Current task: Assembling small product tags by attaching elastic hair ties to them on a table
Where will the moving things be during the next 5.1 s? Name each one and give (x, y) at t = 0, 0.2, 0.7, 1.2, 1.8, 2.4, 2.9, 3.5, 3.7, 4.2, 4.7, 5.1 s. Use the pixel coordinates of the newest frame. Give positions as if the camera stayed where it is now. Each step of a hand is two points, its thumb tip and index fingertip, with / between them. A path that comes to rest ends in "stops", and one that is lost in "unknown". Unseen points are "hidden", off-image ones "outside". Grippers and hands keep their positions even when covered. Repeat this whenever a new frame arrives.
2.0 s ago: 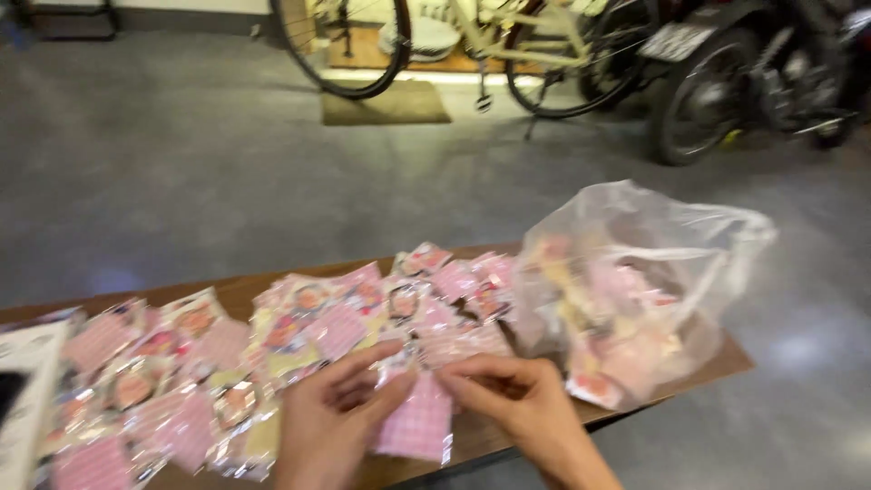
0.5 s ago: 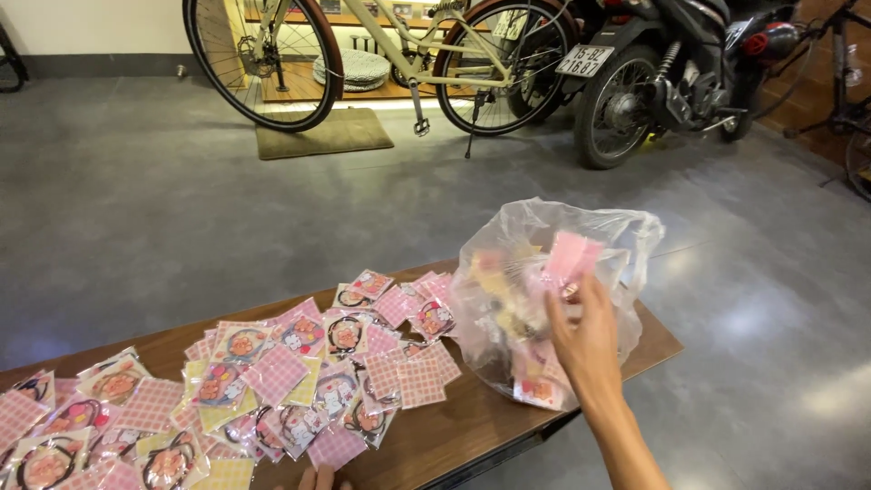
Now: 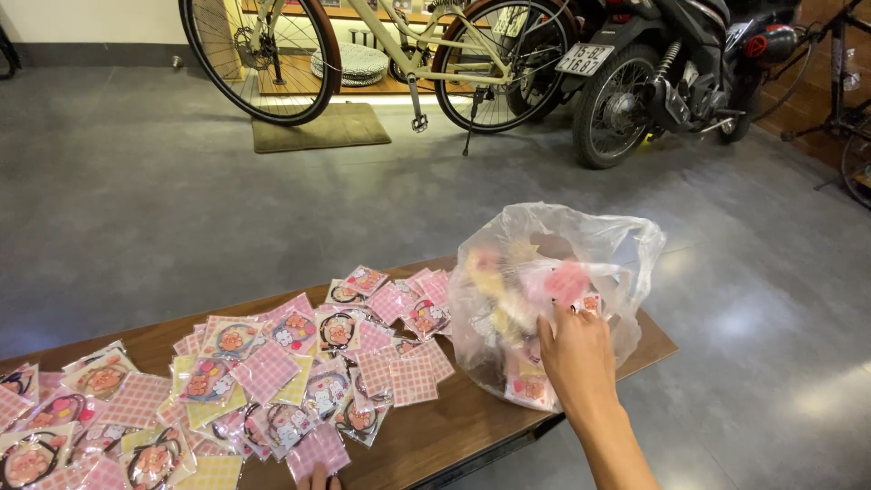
pink checked packet: hidden hidden hidden (375, 400) (346, 423) (333, 431) (341, 435) (353, 438) (358, 438) (369, 424) (361, 411) (357, 413)
right hand: (545, 320)/(562, 340) (545, 321)/(566, 360) (543, 306)/(545, 288) (399, 431)/(391, 397) (382, 412)/(384, 383) (356, 448)/(355, 407) (364, 448)/(354, 407) (374, 428)/(374, 408) (381, 421)/(382, 402) (412, 387)/(408, 376) (409, 381)/(392, 376) (383, 397)/(380, 414)

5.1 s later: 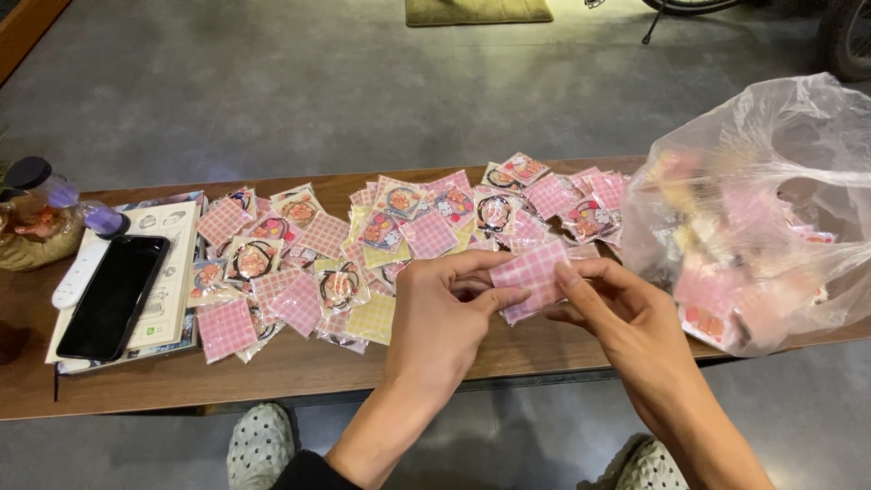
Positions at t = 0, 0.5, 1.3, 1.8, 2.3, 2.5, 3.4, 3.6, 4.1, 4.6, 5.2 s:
pink checked packet: (532, 279) (529, 293) (538, 281) (540, 286) (557, 304) (555, 306) (548, 301) (541, 295) (531, 294) (521, 311) (533, 326)
dark elastic hair tie: hidden (633, 290) (625, 297) (622, 296) (621, 298) (619, 298) (628, 301) (625, 302) (619, 298) (609, 295) (553, 305)
left hand: (526, 291)/(524, 261) (532, 314)/(522, 267) (535, 300)/(516, 278) (539, 290)/(534, 308) (557, 315)/(556, 308) (554, 312)/(558, 306) (541, 281)/(540, 303) (524, 258)/(529, 298) (509, 254)/(515, 252) (519, 279)/(524, 282) (543, 298)/(539, 283)
right hand: (564, 270)/(554, 287) (633, 261)/(618, 265) (559, 286)/(562, 296) (565, 274)/(556, 288) (563, 273)/(565, 302) (561, 275)/(573, 311) (568, 273)/(555, 291) (567, 270)/(558, 299) (561, 275)/(596, 321) (630, 248)/(565, 263) (568, 264)/(524, 261)

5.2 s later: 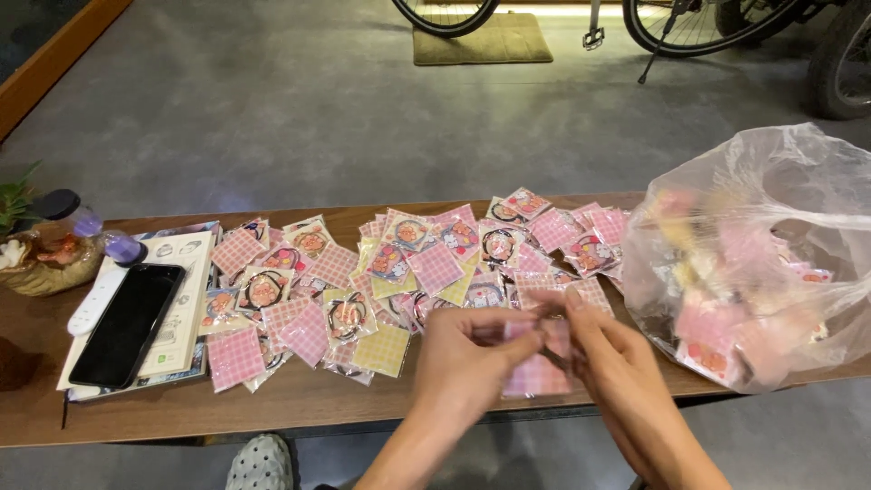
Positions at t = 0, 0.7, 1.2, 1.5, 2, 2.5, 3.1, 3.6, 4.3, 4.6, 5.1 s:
pink checked packet: (536, 361) (539, 355) (690, 249) (792, 251) (818, 247) (768, 252) hidden hidden hidden hidden hidden
dark elastic hair tie: (555, 340) (533, 302) (725, 240) (862, 263) outside hidden hidden hidden hidden hidden hidden
yellow checked packet with cartoon front: hidden hidden hidden (511, 331) (511, 331) (491, 348) (497, 385) (504, 383) (499, 322) (513, 329) (538, 330)
dark elastic hair tie: hidden hidden hidden hidden (480, 333) (473, 349) (495, 383) (507, 379) hidden hidden hidden
left hand: (545, 333)/(542, 318) (523, 317)/(537, 329) (522, 343)/(505, 322) (526, 431)/(514, 363) (513, 415)/(504, 372) (498, 442)/(509, 370) (496, 454)/(518, 409) (490, 480)/(517, 397) (514, 311)/(504, 287) (522, 313)/(505, 311) (543, 337)/(540, 315)
right hand: (570, 300)/(527, 295) (567, 317)/(543, 319) (752, 257)/(730, 259) (846, 265)/(821, 264) (816, 254)/outside (751, 262)/(781, 232) (533, 398)/(523, 381) (538, 366)/(522, 360) (529, 331)/(534, 296) (541, 340)/(542, 312) (550, 343)/(545, 328)

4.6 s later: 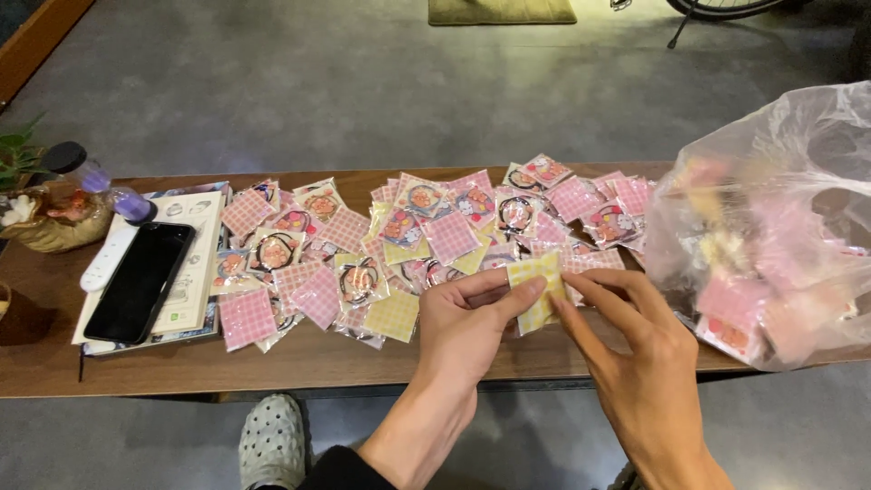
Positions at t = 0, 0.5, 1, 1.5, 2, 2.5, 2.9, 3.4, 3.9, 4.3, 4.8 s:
yellow checked packet with cartoon front: (536, 290) (563, 292) (568, 307) (575, 292) (563, 283) (562, 281) (567, 280) (587, 285) (594, 289) (582, 285) (572, 299)
dark elastic hair tie: hidden hidden hidden hidden hidden (681, 255) (653, 289) (651, 299) (653, 301) (668, 301) (653, 303)
left hand: (541, 278)/(522, 277) (563, 303)/(559, 281) (556, 301)/(556, 283) (560, 296)/(545, 277) (555, 291)/(537, 265) (553, 304)/(531, 256) (556, 291)/(558, 288) (570, 286)/(583, 288) (572, 293)/(583, 296) (569, 287)/(580, 287) (548, 263)/(544, 309)
right hand: (560, 306)/(563, 277) (568, 310)/(563, 295) (588, 300)/(587, 292) (625, 269)/(635, 270) (585, 277)/(558, 282) (682, 260)/(693, 261) (665, 249)/(672, 286) (599, 271)/(595, 286) (591, 271)/(618, 305) (607, 269)/(598, 273) (591, 279)/(578, 284)

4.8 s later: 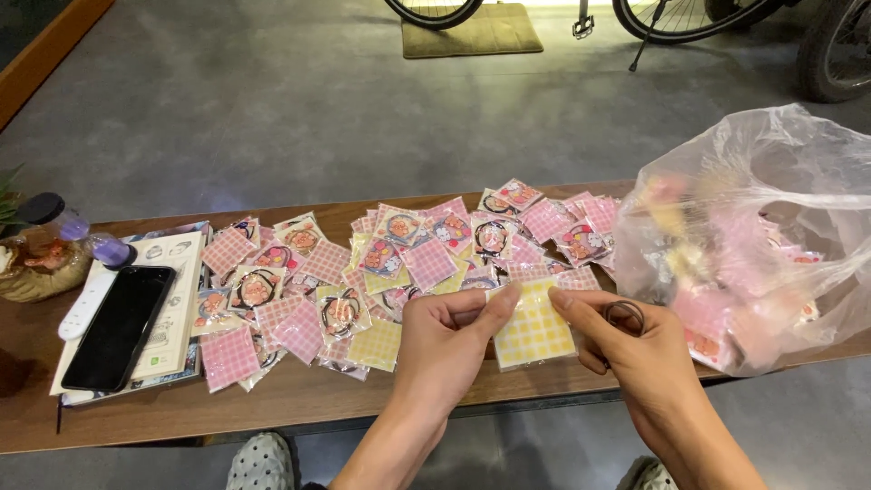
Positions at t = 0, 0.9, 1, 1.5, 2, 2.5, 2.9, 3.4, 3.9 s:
yellow checked packet with cartoon front: (532, 324) (532, 355) (539, 358) (534, 348) (523, 351) (515, 321) (550, 321) (761, 244) (859, 221)
dark elastic hair tie: (623, 318) (585, 336) (577, 339) (564, 342) (555, 352) (521, 322) (524, 316) (741, 243) hidden
left hand: (517, 287)/(515, 332) (532, 306)/(525, 301) (547, 322)/(536, 321) (550, 327)/(550, 342) (552, 333)/(543, 355) (515, 296)/(524, 288) (528, 305)/(528, 284) (483, 381)/(465, 321) (487, 413)/(462, 336)
right hand: (560, 300)/(549, 305) (590, 273)/(518, 281) (580, 276)/(512, 290) (568, 281)/(496, 294) (570, 286)/(506, 278) (546, 313)/(534, 333) (546, 311)/(551, 322) (767, 259)/(765, 270) (784, 234)/(771, 229)

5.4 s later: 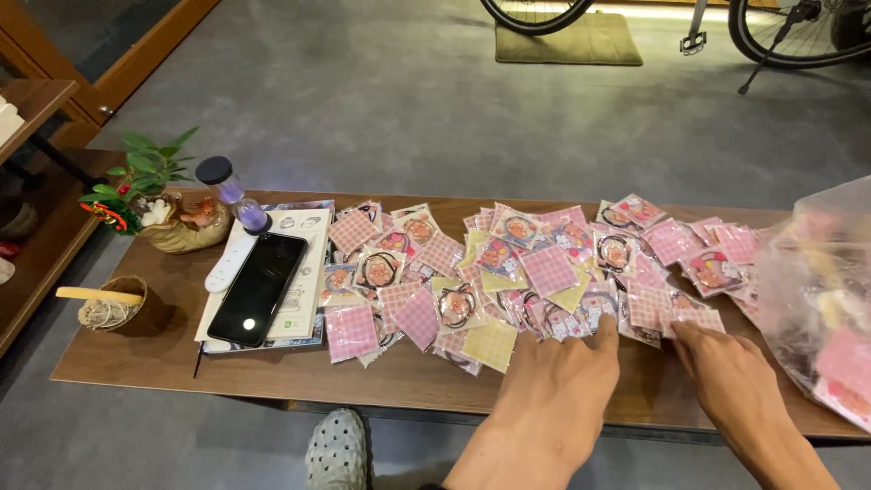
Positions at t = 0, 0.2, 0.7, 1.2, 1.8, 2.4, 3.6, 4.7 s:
salmon-pink checked packet: hidden hidden hidden hidden hidden (655, 320) (686, 332) (698, 330)
left hand: (575, 400)/(607, 315) (593, 397)/(615, 316) (651, 364)/(731, 268) (642, 437)/(692, 328) (665, 329)/(690, 225) (666, 334)/(670, 330) (701, 328)/(720, 337) (699, 337)/(671, 307)
right hand: (676, 340)/(686, 350) (686, 310)/(684, 310) (731, 322)/(720, 299) (742, 343)/(730, 346) (790, 307)/outside (671, 345)/(668, 300) (707, 337)/(713, 314) (761, 313)/(759, 297)

